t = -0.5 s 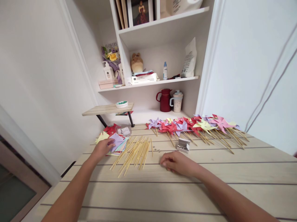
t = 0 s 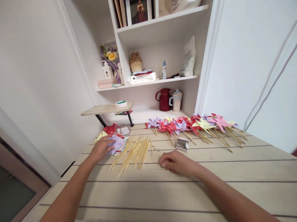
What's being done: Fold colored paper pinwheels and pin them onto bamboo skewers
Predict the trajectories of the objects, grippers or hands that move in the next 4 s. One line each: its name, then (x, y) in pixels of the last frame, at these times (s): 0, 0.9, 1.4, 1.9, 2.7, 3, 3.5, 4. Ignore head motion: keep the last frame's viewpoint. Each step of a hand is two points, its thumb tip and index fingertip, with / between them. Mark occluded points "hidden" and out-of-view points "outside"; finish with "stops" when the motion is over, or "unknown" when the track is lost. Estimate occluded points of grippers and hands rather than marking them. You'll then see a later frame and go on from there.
purple paper square: (116, 143) (117, 143) (118, 144) (118, 146) (112, 144) (113, 141) (161, 150) (172, 139)
right hand: (164, 166)/(162, 168) (164, 168)/(162, 170) (164, 168)/(162, 170) (164, 168)/(162, 170) (165, 168)/(162, 170) (161, 155)/(157, 152) (166, 146)/(164, 140) (180, 131)/(181, 135)

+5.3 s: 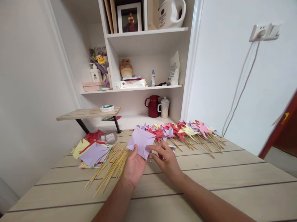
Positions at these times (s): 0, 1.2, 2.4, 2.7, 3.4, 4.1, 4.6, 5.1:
purple paper square: (141, 142) (147, 143) (147, 143) (149, 145) (153, 152) (156, 146) (155, 147) (154, 148)
left hand: (138, 144)/(141, 137) (148, 148)/(147, 140) (152, 150)/(149, 139) (152, 151)/(151, 145) (147, 155)/(152, 149) (147, 147)/(137, 136) (152, 149)/(155, 146) (151, 149)/(154, 151)
right hand: (152, 152)/(147, 147) (153, 148)/(153, 152) (153, 148)/(155, 152) (153, 149)/(156, 154) (158, 149)/(158, 131) (157, 147)/(156, 146) (154, 149)/(155, 149) (154, 151)/(154, 151)

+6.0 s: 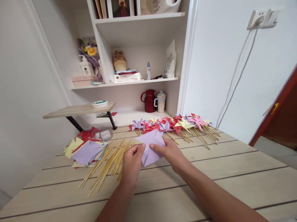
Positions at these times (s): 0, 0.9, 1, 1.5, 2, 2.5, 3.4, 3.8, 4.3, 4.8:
purple paper square: (150, 146) (133, 138) (135, 140) (140, 140) (141, 139) (142, 139) (148, 146) (153, 147) (153, 143) (151, 145)
left hand: (146, 144)/(148, 146) (131, 139)/(131, 138) (132, 140)/(132, 138) (140, 142)/(140, 142) (142, 143)/(142, 144) (143, 144)/(142, 144) (145, 146)/(147, 147) (148, 148)/(150, 150) (134, 140)/(120, 130) (150, 146)/(147, 145)
right hand: (149, 145)/(149, 146) (150, 151)/(144, 140) (148, 153)/(140, 145) (148, 148)/(146, 149) (146, 147)/(146, 150) (146, 148)/(148, 153) (151, 145)/(156, 125) (150, 151)/(149, 150) (152, 144)/(151, 141) (150, 147)/(150, 144)

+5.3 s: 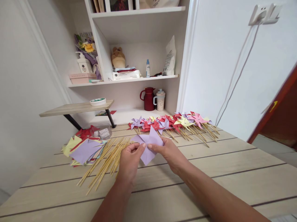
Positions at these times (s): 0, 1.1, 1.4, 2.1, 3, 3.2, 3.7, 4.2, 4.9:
purple paper square: (148, 144) (140, 140) (142, 139) (142, 139) (146, 145) (147, 145) (149, 146) (154, 141) (151, 145)
left hand: (147, 144)/(145, 147) (141, 141)/(140, 146) (142, 141)/(142, 145) (143, 141)/(142, 144) (144, 145)/(145, 147) (146, 146)/(148, 145) (134, 140)/(133, 134) (150, 145)/(152, 143) (151, 145)/(149, 144)
right hand: (147, 145)/(147, 144) (147, 146)/(146, 149) (147, 143)/(150, 149) (148, 143)/(152, 150) (148, 147)/(147, 132) (150, 146)/(148, 139) (150, 147)/(148, 145) (154, 140)/(153, 139) (150, 145)/(148, 143)

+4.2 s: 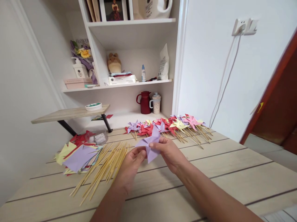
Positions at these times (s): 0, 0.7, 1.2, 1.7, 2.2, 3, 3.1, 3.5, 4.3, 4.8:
purple paper square: (150, 145) (147, 149) (145, 149) (144, 148) (144, 147) (140, 145) (136, 146) (130, 144) (136, 144) (137, 143)
left hand: (146, 149)/(148, 148) (147, 149)/(145, 148) (143, 148)/(142, 149) (141, 147)/(141, 149) (142, 146)/(141, 144) (140, 146)/(141, 148) (137, 145)/(137, 146) (129, 144)/(130, 144) (137, 145)/(137, 148) (138, 146)/(138, 147)
right hand: (149, 145)/(149, 143) (146, 150)/(144, 148) (145, 148)/(143, 148) (144, 145)/(141, 146) (145, 147)/(144, 147) (147, 144)/(145, 146) (148, 145)/(146, 137) (150, 149)/(140, 143) (143, 150)/(142, 152) (144, 147)/(145, 153)

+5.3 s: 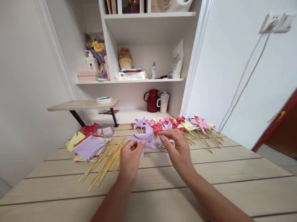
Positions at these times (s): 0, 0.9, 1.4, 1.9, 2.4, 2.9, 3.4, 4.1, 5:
purple paper square: (145, 139) (153, 143) (160, 135) (155, 141) (153, 143) (153, 144) (151, 145) stops
left hand: (146, 140)/(145, 142) (151, 146)/(152, 150) (134, 136)/(136, 134) (149, 142)/(145, 138) (154, 146)/(152, 144) (154, 147)/(152, 150) (154, 147)/(152, 150) (149, 146)/(148, 150) (149, 146)/(148, 150)
right hand: (161, 137)/(158, 135) (153, 147)/(152, 146) (159, 137)/(158, 135) (153, 145)/(152, 143) (151, 148)/(151, 146) (152, 149)/(152, 148) (151, 149)/(151, 145) (154, 145)/(155, 140) (157, 143)/(159, 148)

